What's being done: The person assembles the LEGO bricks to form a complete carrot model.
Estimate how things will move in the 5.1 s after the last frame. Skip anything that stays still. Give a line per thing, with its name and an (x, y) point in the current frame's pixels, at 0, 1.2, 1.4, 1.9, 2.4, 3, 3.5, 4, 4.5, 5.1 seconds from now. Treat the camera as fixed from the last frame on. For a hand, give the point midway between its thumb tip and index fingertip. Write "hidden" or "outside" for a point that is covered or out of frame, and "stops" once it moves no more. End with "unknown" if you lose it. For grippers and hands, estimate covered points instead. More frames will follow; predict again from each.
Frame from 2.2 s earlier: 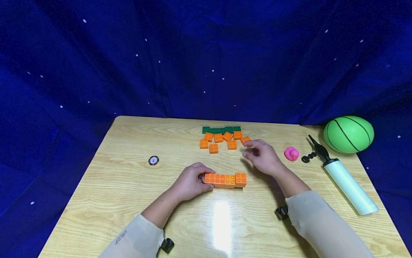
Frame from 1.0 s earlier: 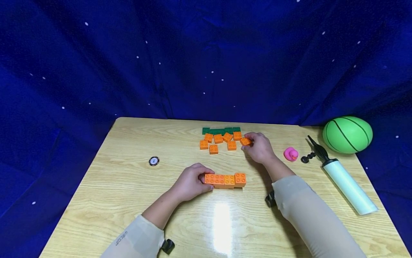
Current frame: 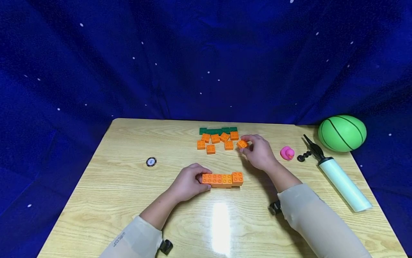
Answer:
orange square LEGO brick: (242, 144) (234, 155) (233, 158) (229, 166) (226, 174) stops
right hand: (242, 143) (235, 153) (232, 156) (229, 164) (226, 172) (227, 175) (227, 176) (227, 177) (235, 176) (240, 177)

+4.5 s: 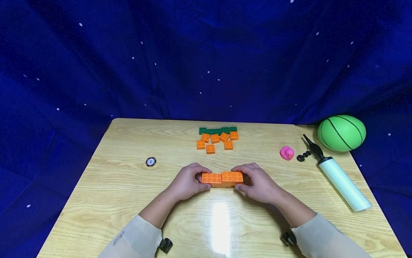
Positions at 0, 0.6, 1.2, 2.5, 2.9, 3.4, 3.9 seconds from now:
left hand: (213, 178) (210, 179) (204, 167) (203, 145) (204, 143) (203, 145) (201, 149)

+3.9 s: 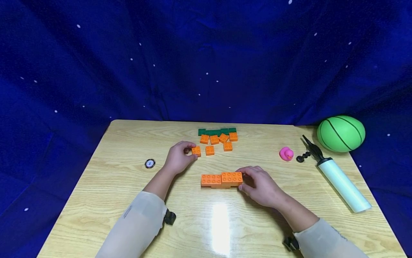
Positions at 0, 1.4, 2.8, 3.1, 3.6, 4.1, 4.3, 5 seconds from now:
orange square LEGO brick: (196, 151) (207, 164) (215, 175) stops
left hand: (200, 150) (211, 163) (219, 175) (219, 175) (219, 175) (219, 173) (218, 170) (213, 157)

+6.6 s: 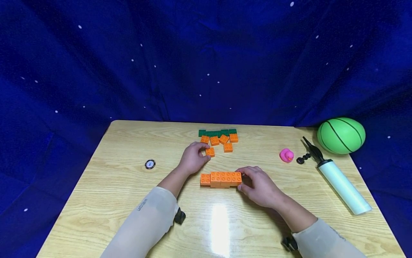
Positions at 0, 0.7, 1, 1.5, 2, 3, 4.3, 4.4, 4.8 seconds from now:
orange square LEGO brick: (210, 152) (208, 156) (208, 157) (207, 162) (206, 166) (205, 177) stops
left hand: (213, 151) (211, 155) (211, 156) (211, 161) (209, 166) (208, 176) stops

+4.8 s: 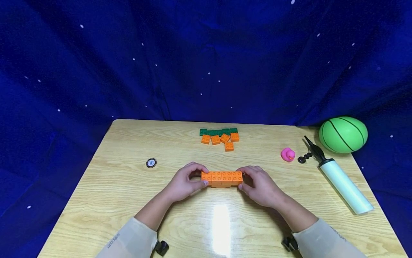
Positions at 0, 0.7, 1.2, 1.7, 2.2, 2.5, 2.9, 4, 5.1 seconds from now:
orange LEGO carrot assembly: (222, 179) (221, 178) (221, 174) (223, 169) (223, 164) stops
orange square LEGO brick: (207, 176) (206, 175) (206, 171) (208, 166) (209, 162) (209, 161) (209, 161) (209, 161) hidden
orange square LEGO brick: (205, 139) (205, 139) (205, 139) (205, 139) (205, 139) (206, 139) (205, 140) (204, 145) (214, 155)
left hand: (211, 176) (206, 160) (204, 151) (207, 144) (208, 139) (209, 138) (210, 139) (208, 145) (218, 155)
right hand: (239, 176) (238, 176) (239, 172) (240, 167) (240, 162) stops

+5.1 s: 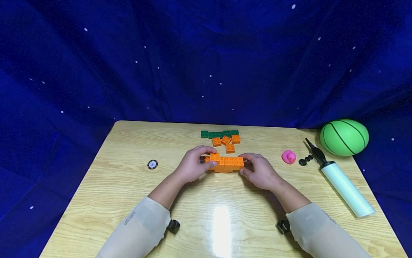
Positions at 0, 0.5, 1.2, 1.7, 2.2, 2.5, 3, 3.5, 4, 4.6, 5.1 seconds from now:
left hand: (219, 156) (219, 158) (219, 159) (219, 157) (216, 150) (214, 144) stops

